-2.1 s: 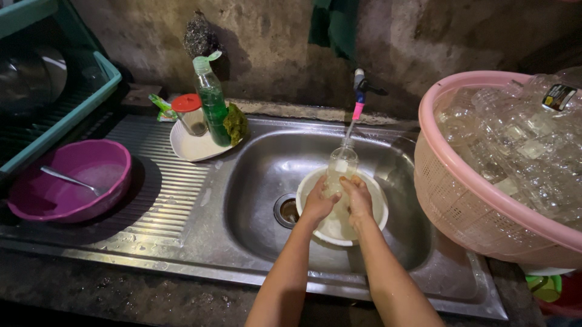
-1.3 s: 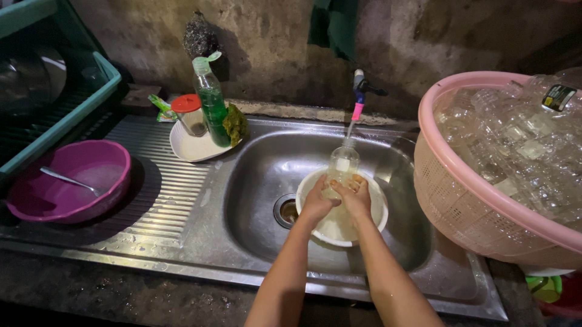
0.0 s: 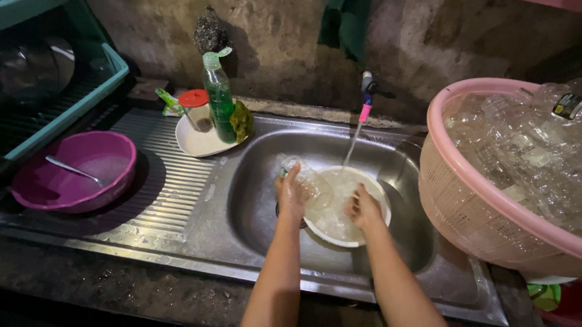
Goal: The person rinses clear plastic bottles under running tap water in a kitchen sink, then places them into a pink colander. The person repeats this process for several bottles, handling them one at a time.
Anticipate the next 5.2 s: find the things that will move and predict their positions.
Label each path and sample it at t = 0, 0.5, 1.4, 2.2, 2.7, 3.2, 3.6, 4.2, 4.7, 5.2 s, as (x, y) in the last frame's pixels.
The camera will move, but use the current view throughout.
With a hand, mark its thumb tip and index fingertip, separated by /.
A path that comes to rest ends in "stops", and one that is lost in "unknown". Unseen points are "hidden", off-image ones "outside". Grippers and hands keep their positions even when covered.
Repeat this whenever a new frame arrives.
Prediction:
clear plastic bottle: (307, 183) (304, 190) (346, 178) (346, 176) (347, 176) (346, 174) (337, 185) (321, 223) (278, 208) (287, 194)
left hand: (298, 167)/(288, 170) (312, 177)/(282, 173) (345, 191)/(331, 178) (345, 190)/(332, 178) (346, 190)/(331, 177) (343, 188)/(330, 176) (323, 168)/(324, 169) (300, 202)/(319, 201) (269, 187)/(282, 192) (286, 176)/(286, 177)
right hand: (360, 184)/(353, 191) (353, 184)/(341, 184) (350, 183)/(357, 177) (349, 182)/(357, 176) (349, 182)/(359, 175) (349, 180)/(357, 174) (354, 170)/(337, 171) (351, 207)/(339, 218) (359, 199)/(350, 203) (300, 166)/(291, 171)

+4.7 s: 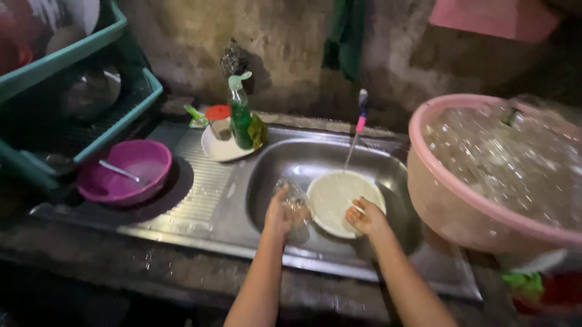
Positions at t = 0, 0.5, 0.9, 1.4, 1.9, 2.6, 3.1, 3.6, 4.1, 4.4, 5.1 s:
clear plastic bottle: (293, 203) (299, 194) (317, 168) (322, 140) (333, 130) (534, 10) hidden hidden hidden hidden hidden
pink plastic colander: (502, 174) (502, 174) (502, 174) (502, 174) (502, 174) (502, 174) (498, 184) (504, 186) (406, 192) (338, 190) (307, 179)
left hand: (286, 186)/(296, 190) (299, 178)/(299, 180) (324, 150)/(323, 159) (326, 123)/(324, 139) (323, 118)/(340, 126) (405, 156)/(393, 158) (439, 165)/(427, 161) (432, 172)/(424, 163) (324, 187)/(314, 181) (253, 200)/(250, 192) (234, 198)/(232, 192)
right hand: (362, 199)/(354, 202) (310, 168)/(303, 173) (350, 111)/(348, 112) (367, 120)/(370, 120) (342, 107)/(338, 113) (535, 27)/outside (581, 114)/outside outside (494, 168)/(498, 182) (409, 161)/(413, 171) (376, 155)/(381, 157)

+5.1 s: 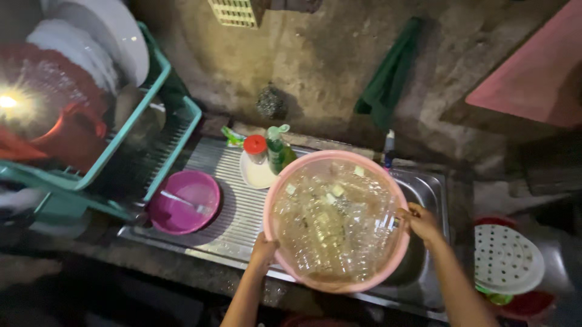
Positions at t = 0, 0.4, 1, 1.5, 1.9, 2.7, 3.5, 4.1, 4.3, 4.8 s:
clear plastic bottle: hidden hidden (350, 222) (355, 212) (354, 211) (372, 234) (377, 234) stops
clear plastic bottle: hidden hidden hidden (387, 221) (387, 221) (394, 210) (386, 214) (371, 210) (372, 209) (380, 207)
left hand: (278, 241)/(274, 231) (278, 244)/(274, 235) (334, 252)/(359, 220) (367, 232)/(346, 195) (367, 232)/(345, 194) (377, 255)/(361, 216) (384, 278)/(384, 226) (379, 281)/(381, 231) (378, 281)/(379, 232) (374, 281)/(376, 235)
right hand: (398, 211)/(402, 207) (394, 217)/(404, 198) (362, 228)/(369, 212) (382, 256)/(380, 228) (381, 252)/(371, 229) (405, 206)/(401, 202) (395, 207)/(391, 216) (376, 208)/(373, 208) (371, 209)/(371, 208) (388, 202)/(390, 198)

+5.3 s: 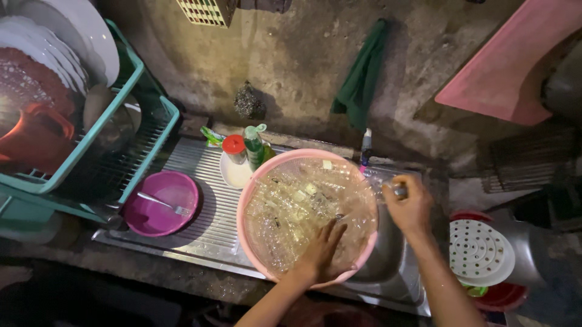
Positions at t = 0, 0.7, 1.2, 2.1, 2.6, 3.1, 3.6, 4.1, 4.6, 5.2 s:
clear plastic bottle: (380, 191) (326, 210) (341, 215) (344, 158) (370, 160) (387, 163) (387, 164) (375, 157) (356, 144) (369, 150)
left hand: (354, 270)/(343, 224) (339, 231)/(314, 206) (349, 235)/(327, 202) (315, 215)/(317, 194) (331, 194)/(331, 188) (340, 191)/(350, 180) (340, 196)/(349, 180) (322, 176)/(330, 153) (314, 162)/(312, 156) (314, 176)/(310, 167)
right hand: (386, 185)/(394, 180) (360, 211)/(353, 208) (364, 206)/(358, 204) (340, 166)/(351, 141) (364, 169)/(376, 139) (384, 171)/(403, 143) (386, 171)/(406, 145) (375, 162)/(394, 137) (351, 150)/(368, 128) (367, 150)/(387, 134)

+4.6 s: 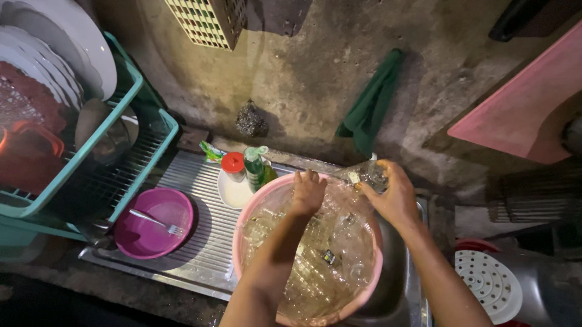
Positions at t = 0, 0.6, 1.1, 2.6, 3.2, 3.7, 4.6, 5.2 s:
clear plastic bottle: (367, 177) (380, 184) (353, 170) (345, 214) hidden hidden hidden hidden
clear plastic bottle: hidden hidden hidden hidden hidden hidden (335, 202) (352, 185)
left hand: (319, 189)/(317, 182) (318, 203)/(314, 192) (326, 219)/(340, 202) (346, 228)/(343, 202) (351, 240)/(347, 207) (348, 235)/(341, 201) (348, 238)/(343, 206) (351, 229)/(347, 199)
right hand: (362, 184)/(381, 162) (379, 185)/(400, 169) (346, 172)/(364, 155) (355, 209)/(351, 204) (337, 209)/(330, 208) (331, 194)/(325, 200) (336, 205)/(331, 199) (362, 193)/(361, 182)

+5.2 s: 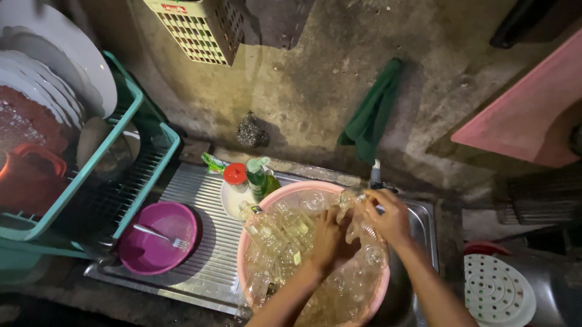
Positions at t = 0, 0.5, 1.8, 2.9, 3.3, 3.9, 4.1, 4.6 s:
clear plastic bottle: (353, 205) (368, 204) (388, 290) (339, 294) stops
left hand: (356, 239)/(351, 208) (339, 232)/(337, 219) (338, 277)/(344, 244) (319, 298)/(310, 263) (321, 301)/(312, 260) (314, 287)/(300, 252) (314, 287)/(300, 252) (305, 312)/(288, 279)
right hand: (366, 202)/(365, 190) (402, 200)/(406, 190) (377, 269)/(382, 234) (346, 293)/(333, 278) (343, 295)/(340, 280) (334, 325)/(342, 281) (351, 322)/(352, 276) (346, 326)/(347, 281)

